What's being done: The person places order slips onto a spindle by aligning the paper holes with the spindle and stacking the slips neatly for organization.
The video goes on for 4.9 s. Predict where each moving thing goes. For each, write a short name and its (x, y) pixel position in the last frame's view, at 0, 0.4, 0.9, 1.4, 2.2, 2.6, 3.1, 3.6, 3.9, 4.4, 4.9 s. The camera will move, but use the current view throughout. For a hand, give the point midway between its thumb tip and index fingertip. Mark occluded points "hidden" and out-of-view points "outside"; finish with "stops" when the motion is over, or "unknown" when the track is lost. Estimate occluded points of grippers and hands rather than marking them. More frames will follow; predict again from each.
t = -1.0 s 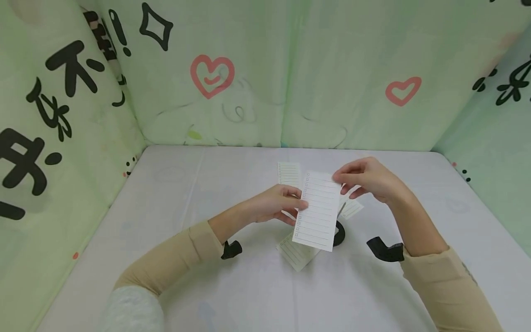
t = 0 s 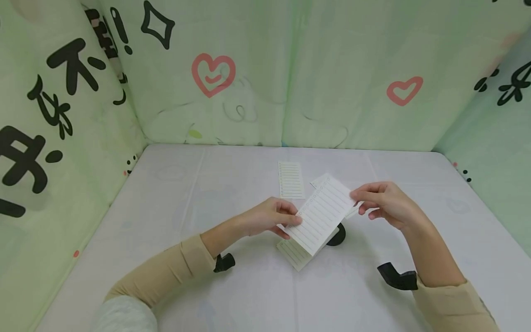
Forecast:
white lined order slip: (320, 216) (319, 218) (320, 217) (323, 216) (315, 227) (313, 233) (310, 237) stops
left hand: (307, 221) (307, 223) (309, 221) (310, 221) (305, 229) (301, 237) (299, 240) (297, 241) (297, 241) (294, 237) (287, 183)
right hand: (355, 197) (354, 199) (355, 198) (356, 197) (350, 212) (345, 220) (342, 227) stops

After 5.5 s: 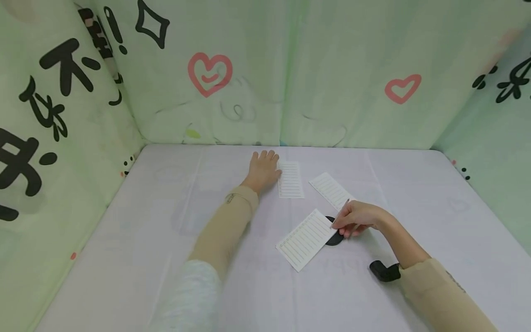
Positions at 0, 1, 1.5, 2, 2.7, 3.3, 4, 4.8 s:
white lined order slip: (307, 240) (308, 238) (309, 238) (308, 239) (308, 240) (308, 240) (307, 241) (299, 254)
white lined order slip: (290, 180) (292, 180) (292, 180) (292, 179) (292, 183) (290, 182) (290, 182) (301, 193)
left hand: (286, 163) (289, 165) (291, 167) (290, 164) (289, 164) (291, 161) (282, 164) (296, 169)
right hand: (340, 227) (339, 228) (339, 228) (339, 228) (340, 228) (339, 228) (339, 228) (355, 180)

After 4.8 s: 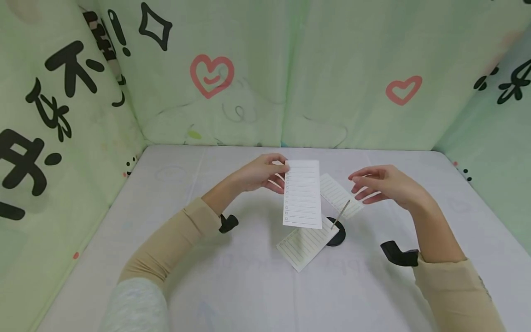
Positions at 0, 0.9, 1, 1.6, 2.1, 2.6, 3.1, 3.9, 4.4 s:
white lined order slip: (302, 194) (314, 214) (314, 214) (321, 207) (324, 213) (324, 215) (323, 217) (318, 223) (312, 232)
left hand: (297, 170) (314, 183) (313, 186) (311, 215) (308, 223) (308, 224) (307, 225) (302, 231) (298, 237)
right hand: (356, 181) (338, 186) (339, 186) (353, 186) (358, 196) (357, 198) (355, 200) (350, 210) (346, 221)

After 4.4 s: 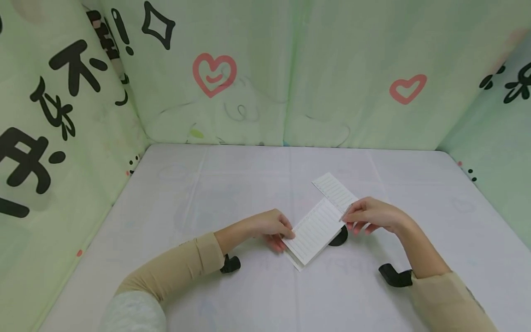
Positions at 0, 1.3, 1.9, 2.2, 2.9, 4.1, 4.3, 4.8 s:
right hand: (348, 221) (345, 229) (343, 191) (336, 180) (334, 179) (335, 177) (335, 174) (347, 165)

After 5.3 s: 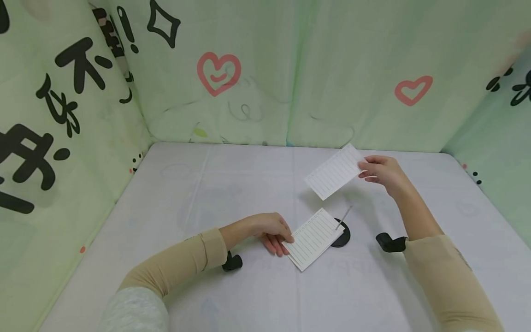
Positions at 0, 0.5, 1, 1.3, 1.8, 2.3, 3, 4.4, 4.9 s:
white lined order slip: (335, 172) (332, 172) (325, 180) (322, 186) (319, 194) (320, 210) (323, 216) (320, 227) (317, 234)
left hand: (299, 242) (294, 231) (304, 192) (305, 196) (300, 205) (300, 219) (304, 224) (302, 235) (299, 241)
right hand: (363, 162) (361, 163) (356, 168) (352, 173) (355, 182) (359, 200) (360, 204) (355, 216) (350, 224)

